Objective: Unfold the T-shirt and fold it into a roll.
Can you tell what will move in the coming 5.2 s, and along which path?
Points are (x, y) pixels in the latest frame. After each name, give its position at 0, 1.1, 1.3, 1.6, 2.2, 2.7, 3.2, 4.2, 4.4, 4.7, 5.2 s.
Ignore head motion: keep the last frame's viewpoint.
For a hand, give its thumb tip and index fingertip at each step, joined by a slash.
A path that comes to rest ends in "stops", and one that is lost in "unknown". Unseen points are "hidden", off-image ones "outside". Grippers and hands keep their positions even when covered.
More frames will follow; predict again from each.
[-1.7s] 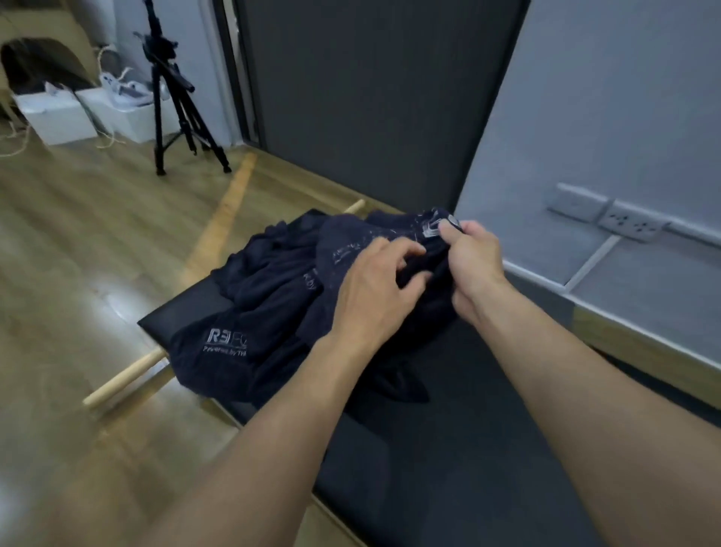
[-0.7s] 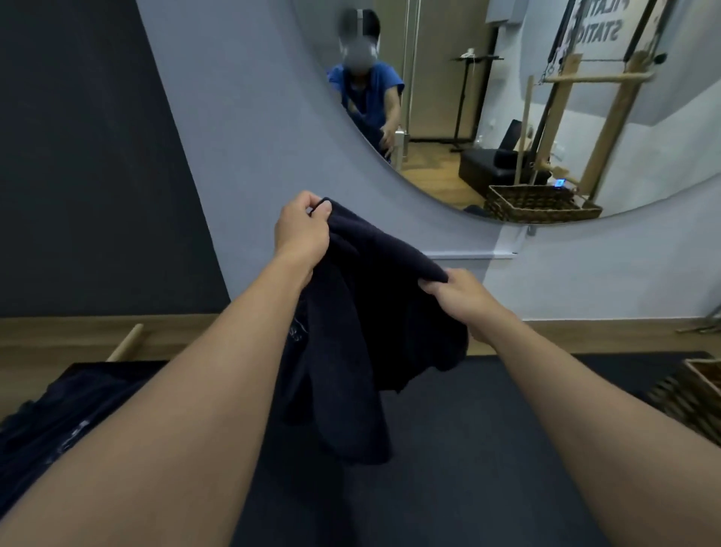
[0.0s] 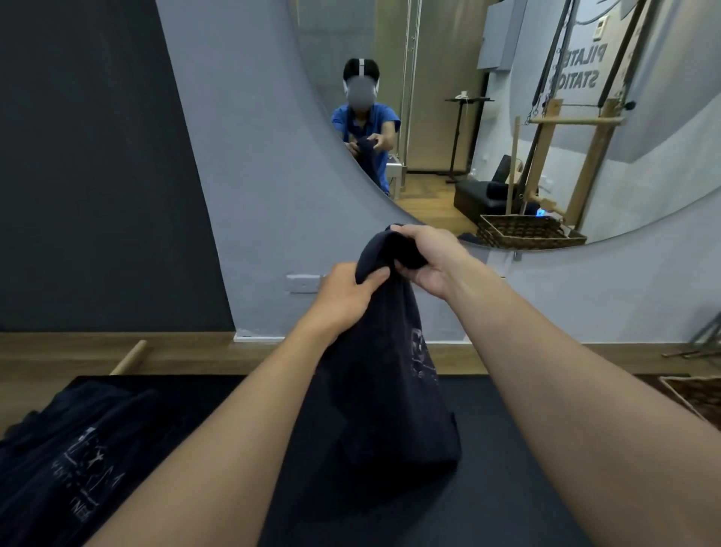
navy T-shirt with white logo: (391, 361) (416, 388) (413, 383) (400, 397) (381, 399) (390, 392) (376, 401) (334, 389) (361, 415) (345, 402) (313, 354)
left hand: (386, 262)/(390, 279) (349, 276)/(343, 288) (349, 278)/(346, 292) (365, 275)/(365, 290) (359, 276)/(352, 279) (365, 210)/(344, 221) (227, 253)/(245, 253) (331, 253)/(316, 218) (376, 256)/(366, 219) (326, 209)/(322, 195) (166, 217)/(169, 222)
right hand: (388, 228)/(389, 230) (486, 280)/(486, 295) (490, 288)/(489, 297) (458, 324)/(458, 329) (391, 313)/(393, 308) (420, 244)/(431, 232) (431, 290)/(435, 291) (380, 227)/(368, 225) (340, 213)/(339, 213) (379, 368)/(379, 354) (460, 251)/(454, 254)

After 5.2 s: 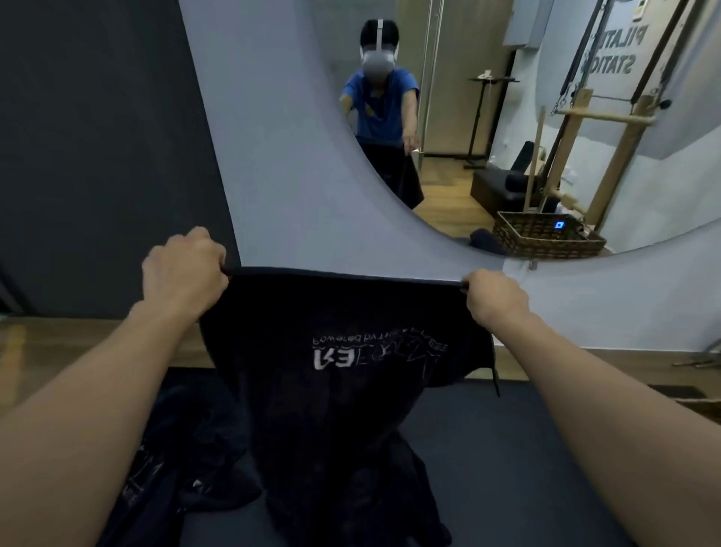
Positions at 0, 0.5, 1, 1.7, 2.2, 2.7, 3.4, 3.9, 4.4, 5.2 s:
navy T-shirt with white logo: (338, 389) (455, 106) outside hidden hidden hidden (461, 462) (416, 454) (411, 483) (416, 531)
left hand: (207, 264)/(209, 268) outside outside unknown
right hand: (476, 289)/(471, 290) outside outside unknown

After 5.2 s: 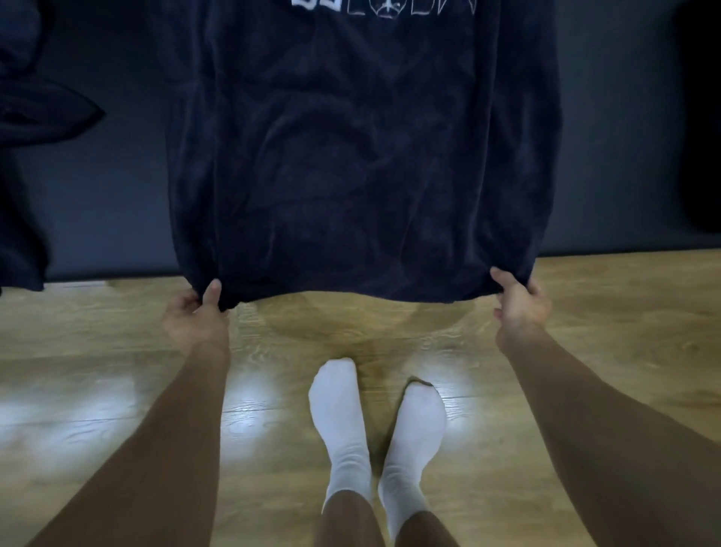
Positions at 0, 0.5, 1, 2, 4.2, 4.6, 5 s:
navy T-shirt with white logo: (363, 141) (359, 116) (361, 131) (362, 163) outside (372, 46) (362, 74)
left hand: (206, 283)/(198, 292) (153, 291)/(149, 303) (170, 310)/(177, 313) (250, 287)/(253, 279) outside outside (279, 4)/outside
right hand: (498, 268)/(509, 270) (602, 251)/(597, 262) (558, 280)/(565, 273) (482, 278)/(474, 269) outside outside (396, 11)/outside

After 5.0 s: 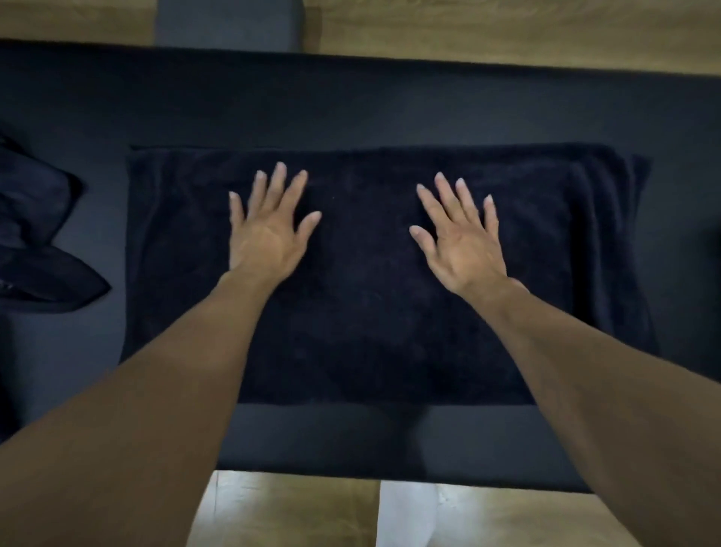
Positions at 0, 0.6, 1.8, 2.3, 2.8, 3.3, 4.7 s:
navy T-shirt with white logo: (381, 274) (369, 285) (378, 296) (372, 302) (354, 268) (392, 255) (315, 458)
left hand: (304, 208)/(283, 170) (204, 177)/(168, 147) (241, 329)/(223, 287) (132, 331)/(123, 338) (134, 235)/(117, 231) (275, 218)/(259, 214) outside
right hand: (421, 226)/(429, 185) (523, 166)/(548, 137) (416, 339)/(426, 294) (344, 372)/(350, 322) (342, 159)/(369, 136) (466, 206)/(485, 212) (506, 478)/(485, 462)

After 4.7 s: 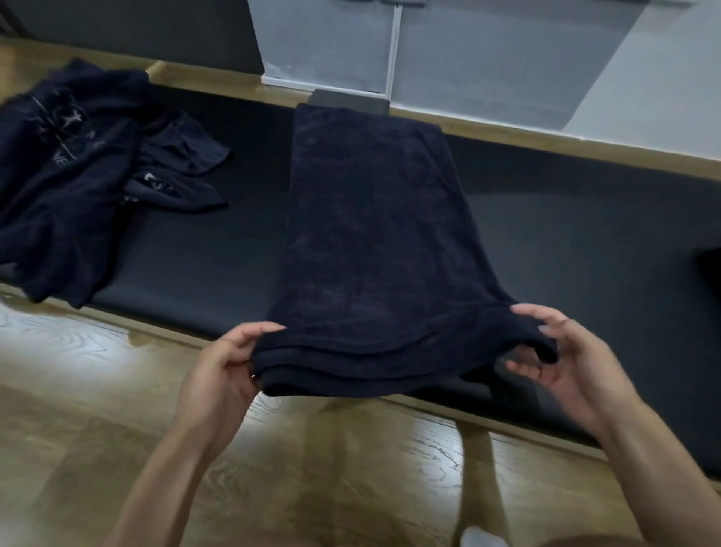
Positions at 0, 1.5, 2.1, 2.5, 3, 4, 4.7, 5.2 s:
navy T-shirt with white logo: (377, 254) (380, 231) (369, 235) (364, 238) (368, 236) (368, 247) (373, 257) (373, 253)
left hand: (262, 353)/(280, 331) (341, 376)/(345, 320) (304, 312)/(323, 313) (324, 341)/(333, 296) (327, 324)/(339, 283) (330, 335)/(341, 288) (330, 324)/(340, 290) (345, 328)/(346, 272)
right hand: (530, 334)/(510, 308) (409, 320)/(400, 317) (416, 331)/(407, 313) (402, 301)/(399, 297) (414, 325)/(400, 294) (405, 309)/(379, 292) (398, 308)/(380, 295) (388, 303)/(378, 280)

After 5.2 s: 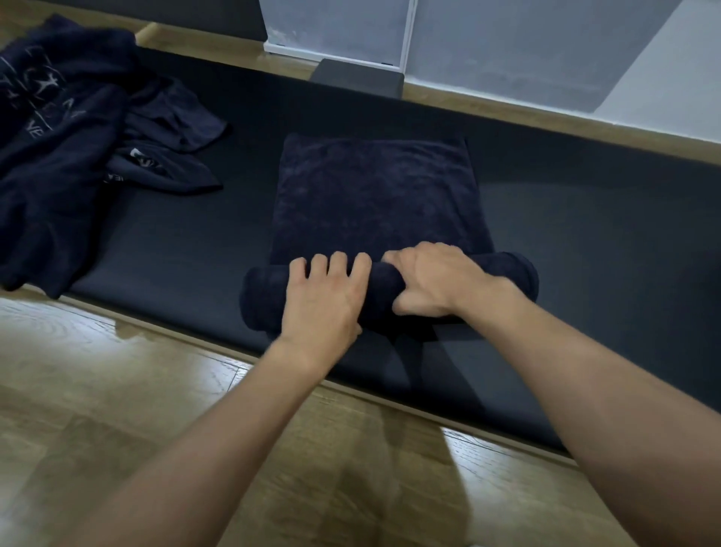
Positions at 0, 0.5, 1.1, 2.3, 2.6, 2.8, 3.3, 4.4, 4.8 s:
navy T-shirt with white logo: (383, 248) (386, 252) (391, 254) (399, 256) (401, 253) (400, 261) (400, 255) (400, 233) (401, 218)
left hand: (350, 331)/(352, 270) (360, 319)/(357, 268) (352, 309)/(355, 263) (371, 305)/(371, 256) (355, 292)/(362, 233) (364, 290)/(365, 244) (354, 287)/(365, 227) (379, 266)/(377, 212) (348, 245)/(366, 180)
right hand: (398, 306)/(388, 279) (404, 319)/(388, 253) (402, 304)/(391, 256) (404, 302)/(389, 227) (398, 289)/(387, 249) (394, 299)/(384, 251) (410, 283)/(395, 244) (430, 260)/(417, 201) (419, 254)/(411, 186)

